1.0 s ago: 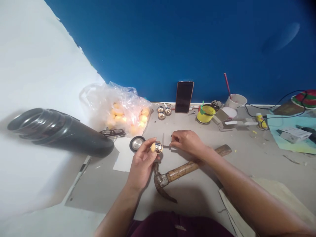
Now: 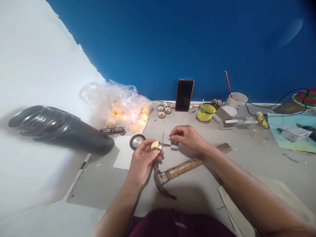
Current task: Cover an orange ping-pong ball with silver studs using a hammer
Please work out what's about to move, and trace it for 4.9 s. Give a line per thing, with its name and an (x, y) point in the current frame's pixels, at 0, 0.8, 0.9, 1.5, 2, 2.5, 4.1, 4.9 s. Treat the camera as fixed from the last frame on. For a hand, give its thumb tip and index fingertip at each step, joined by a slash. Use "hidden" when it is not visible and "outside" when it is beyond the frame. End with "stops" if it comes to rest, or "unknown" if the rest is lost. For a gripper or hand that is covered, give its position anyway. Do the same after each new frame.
orange ping-pong ball with silver studs: (157, 146) (156, 148) (157, 148) (157, 150) (158, 151) (157, 149) (141, 156) (148, 159)
claw hammer with wooden handle: (177, 170) (177, 170) (177, 170) (177, 170) (177, 170) (177, 170) hidden (177, 150)
left hand: (159, 150)/(155, 142) (159, 153)/(154, 142) (160, 153)/(155, 142) (161, 155)/(155, 145) (162, 156)/(157, 145) (159, 154)/(156, 141) (151, 157)/(148, 153) (155, 159)/(156, 157)
right hand: (172, 138)/(170, 139) (162, 150)/(164, 148) (162, 150)/(164, 148) (163, 149)/(164, 150) (166, 150)/(165, 151) (170, 136)/(174, 140) unknown

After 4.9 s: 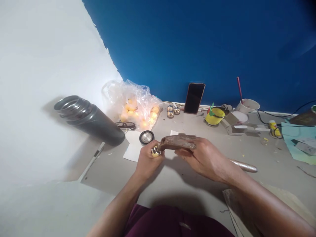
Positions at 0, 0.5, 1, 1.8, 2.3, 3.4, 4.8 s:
orange ping-pong ball with silver studs: (156, 151) (154, 150) (150, 146) (153, 145) (161, 145) (159, 145) (164, 146)
claw hammer with wooden handle: (185, 145) (185, 147) (187, 152) (182, 168) (184, 166) stops
left hand: (162, 152)/(163, 151) (161, 153)/(162, 151) (161, 148)/(156, 144) (154, 137)/(158, 140) (153, 134)/(165, 138) (158, 142)/(162, 138) (170, 151)/(164, 141)
right hand: (178, 150)/(168, 146) (178, 152)/(168, 150) (186, 154)/(184, 156) (178, 158)/(179, 158) (181, 138)/(181, 139) (183, 139)/(180, 140) (169, 148)/(171, 147)

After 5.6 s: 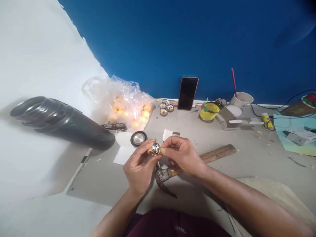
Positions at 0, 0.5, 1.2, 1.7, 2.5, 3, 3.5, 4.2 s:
orange ping-pong ball with silver studs: (155, 149) (155, 150) (154, 147) (156, 149) (157, 150) (156, 150) (158, 151) (162, 158)
left hand: (159, 153)/(152, 144) (161, 153)/(152, 143) (153, 147)/(156, 141) (158, 152)/(155, 142) (159, 155)/(156, 144) (159, 154)/(156, 143) (161, 155)/(157, 144) (167, 160)/(167, 149)
right hand: (159, 151)/(164, 152) (159, 151)/(163, 152) (163, 147)/(166, 148) (161, 150)/(164, 151) (161, 154)/(164, 154) (160, 154)/(163, 154) (163, 156)/(165, 155) (169, 160)/(170, 160)

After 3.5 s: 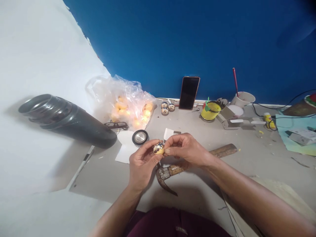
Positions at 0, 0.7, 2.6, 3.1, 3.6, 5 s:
orange ping-pong ball with silver studs: (159, 149) (164, 155) (142, 151) (148, 152) (149, 154) (155, 150)
claw hammer with wooden handle: (179, 169) (179, 169) (182, 163) (181, 143) (178, 147) (180, 164)
left hand: (162, 153)/(158, 142) (168, 158)/(168, 147) (148, 155)/(143, 143) (154, 157)/(151, 146) (155, 158)/(152, 146) (160, 152)/(157, 143)
right hand: (164, 153)/(166, 152) (170, 157)/(171, 158) (178, 167)/(181, 167) (171, 156)/(172, 157) (173, 157)/(179, 157) (178, 137)/(177, 138)

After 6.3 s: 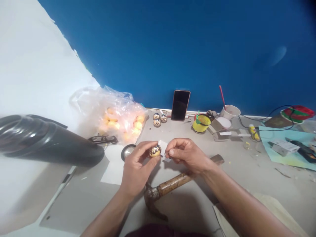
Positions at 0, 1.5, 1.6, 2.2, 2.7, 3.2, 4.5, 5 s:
orange ping-pong ball with silver studs: (155, 151) (156, 156) (156, 157) (156, 157) (154, 157) (158, 158) (134, 162) (144, 162)
claw hammer with wooden handle: (172, 184) (172, 184) (172, 184) (172, 184) (172, 184) (172, 184) hidden (176, 161)
left hand: (159, 155)/(158, 144) (159, 159)/(162, 149) (159, 159)/(162, 149) (157, 158)/(158, 149) (156, 158)/(158, 149) (160, 162)/(161, 151) (142, 169)/(139, 154) (150, 168)/(149, 154)
right hand: (168, 153)/(168, 153) (162, 158)/(164, 157) (162, 158)/(164, 157) (162, 158)/(163, 158) (162, 156)/(161, 158) (161, 160)/(165, 151) unknown

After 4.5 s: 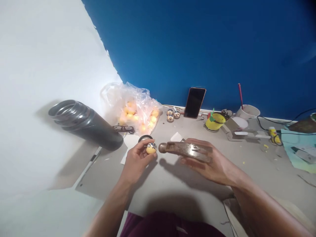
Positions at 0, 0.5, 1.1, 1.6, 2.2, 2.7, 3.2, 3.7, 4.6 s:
orange ping-pong ball with silver studs: (151, 148) (160, 149) (162, 150) (158, 146) (173, 143) (173, 141) (173, 144) (176, 148) (175, 143)
claw hammer with wooden handle: hidden (191, 149) (192, 144) (197, 156) (189, 173) stops
small white cardboard box of studs: (178, 138) (178, 138) (178, 138) (178, 138) (178, 138) (186, 143) (186, 145) (187, 147) (187, 141)
left hand: (158, 154)/(155, 142) (165, 155)/(163, 143) (168, 155)/(165, 143) (165, 151)/(160, 141) (178, 149)/(177, 142) (180, 145)/(178, 144) (180, 147)/(178, 145) (184, 151)/(181, 147) (179, 148)/(179, 138)

